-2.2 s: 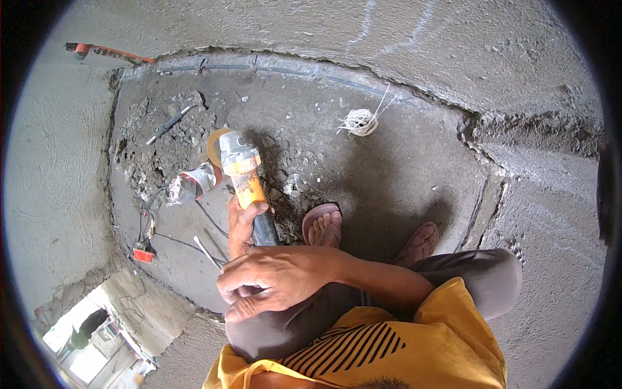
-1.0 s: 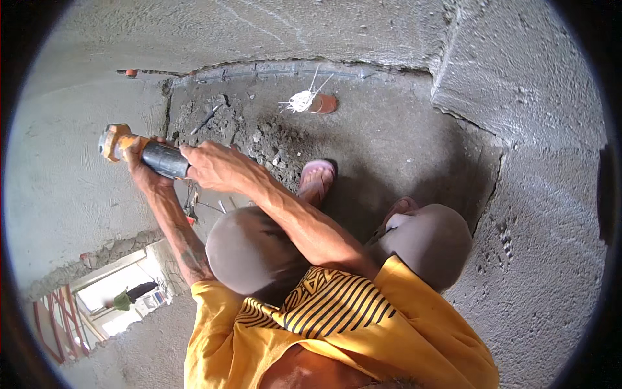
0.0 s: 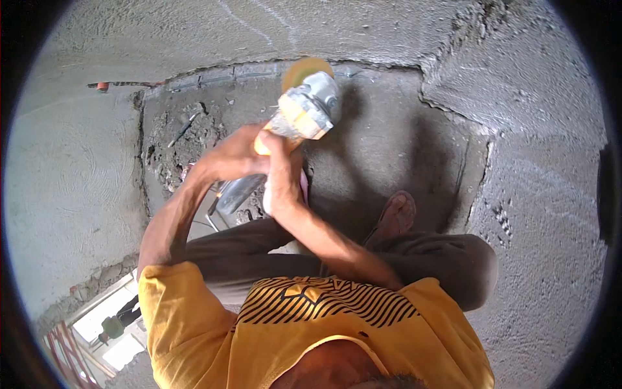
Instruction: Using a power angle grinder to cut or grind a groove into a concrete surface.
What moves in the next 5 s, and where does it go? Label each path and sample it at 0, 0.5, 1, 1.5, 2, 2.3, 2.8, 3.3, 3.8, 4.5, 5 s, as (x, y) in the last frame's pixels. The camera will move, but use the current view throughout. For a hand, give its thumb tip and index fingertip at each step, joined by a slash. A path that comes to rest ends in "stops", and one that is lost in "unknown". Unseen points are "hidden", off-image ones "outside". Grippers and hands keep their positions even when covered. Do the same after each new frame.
orange and black angle grinder: (279, 134) (358, 141) (344, 129) (336, 119) (335, 116) (337, 118) (339, 116) (345, 119) (356, 116) (361, 130) (345, 124)
left hand: (285, 168)/(290, 134) (363, 159)/(364, 141) (343, 135)/(350, 135) (330, 122)/(343, 126) (332, 120)/(343, 123) (335, 118)/(347, 125) (340, 114)/(350, 120) (353, 114)/(358, 114) (365, 121)/(366, 117) (371, 141)/(366, 137) (350, 136)/(353, 131)
right hand: (269, 137)/(275, 126) (349, 129)/(355, 125) (335, 130)/(350, 125) (327, 118)/(346, 115) (327, 116)/(348, 114) (329, 114)/(349, 114) (333, 110)/(337, 110) (346, 110)/(346, 116) (356, 113)/(357, 114) (349, 130)/(357, 129) (334, 129)/(342, 123)

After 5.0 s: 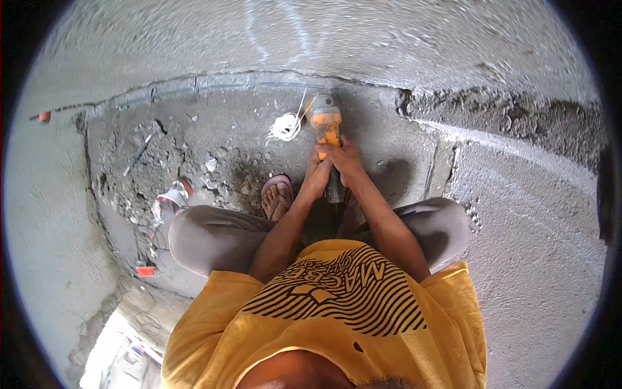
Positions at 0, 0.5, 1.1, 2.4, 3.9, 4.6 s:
orange and black angle grinder: (328, 139) (327, 136) (336, 133) (351, 129) stops
left hand: (335, 151)/(333, 144) (335, 146)/(335, 139) (348, 139)/(340, 130) (362, 132)/(351, 130) (361, 125)/(349, 126) (362, 125)/(352, 122)
right hand: (321, 147)/(325, 138) (320, 142)/(325, 135) (331, 136)/(331, 132) (348, 127)/(347, 129) (345, 120)/(344, 122) (346, 121)/(345, 123)

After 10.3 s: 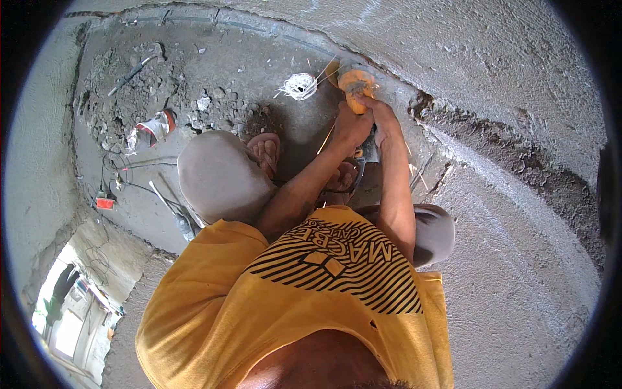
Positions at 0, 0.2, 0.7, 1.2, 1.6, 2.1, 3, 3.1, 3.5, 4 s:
orange and black angle grinder: (359, 100) (357, 99) (360, 100) (360, 102) (365, 106) (368, 116) (335, 110) (334, 110) (336, 108) (335, 105)
left hand: (372, 107)/(356, 103) (370, 106)/(355, 100) (373, 106)/(362, 100) (375, 107)/(358, 106) (378, 112)/(365, 103) (379, 131)/(364, 122) (342, 115)/(345, 112) (340, 114)/(342, 111) (339, 111)/(341, 113) (339, 107)/(343, 109)
right hand: (359, 96)/(356, 94) (358, 95)/(355, 93) (361, 96)/(357, 96) (363, 96)/(359, 98) (366, 100)/(363, 98) (369, 115)/(365, 113) (330, 105)/(333, 103) (329, 105)/(332, 103) (331, 102)/(334, 104) (330, 99)/(334, 101)

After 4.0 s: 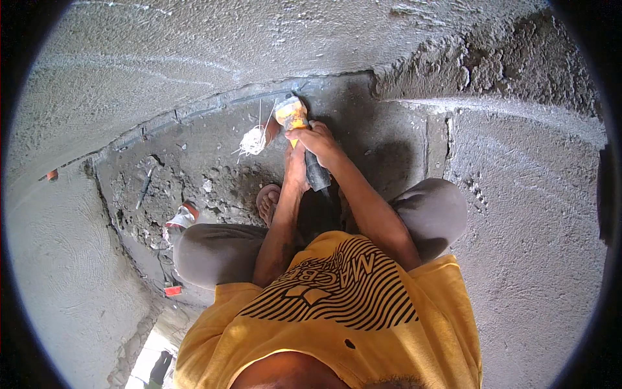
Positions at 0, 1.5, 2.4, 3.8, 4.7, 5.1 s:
orange and black angle grinder: (300, 135) (319, 121) (317, 119) (321, 118) (298, 173) (215, 165)
left hand: (302, 136)/(311, 134) (332, 120)/(330, 112) (330, 117)/(326, 113) (333, 118)/(330, 109) (300, 199)/(306, 180) (208, 204)/(201, 161)
right hand: (290, 135)/(300, 131) (313, 116)/(314, 113) (313, 112)/(313, 114) (318, 111)/(317, 111) (290, 170)/(292, 164) (197, 186)/(194, 171)

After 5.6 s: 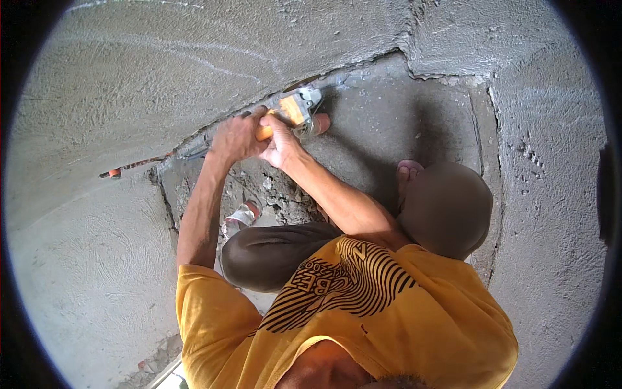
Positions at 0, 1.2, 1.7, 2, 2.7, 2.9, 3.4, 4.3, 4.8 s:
orange and black angle grinder: (275, 121) (300, 103) (304, 101) stops
left hand: (268, 140)/(264, 115) (290, 115)/(290, 92) (291, 113)/(290, 95) (291, 113)/(290, 96) (292, 105)/(294, 90) stops
right hand: (261, 119)/(259, 118) (299, 89)/(291, 106) (305, 88)/(293, 97) (307, 88)/(294, 100) stops

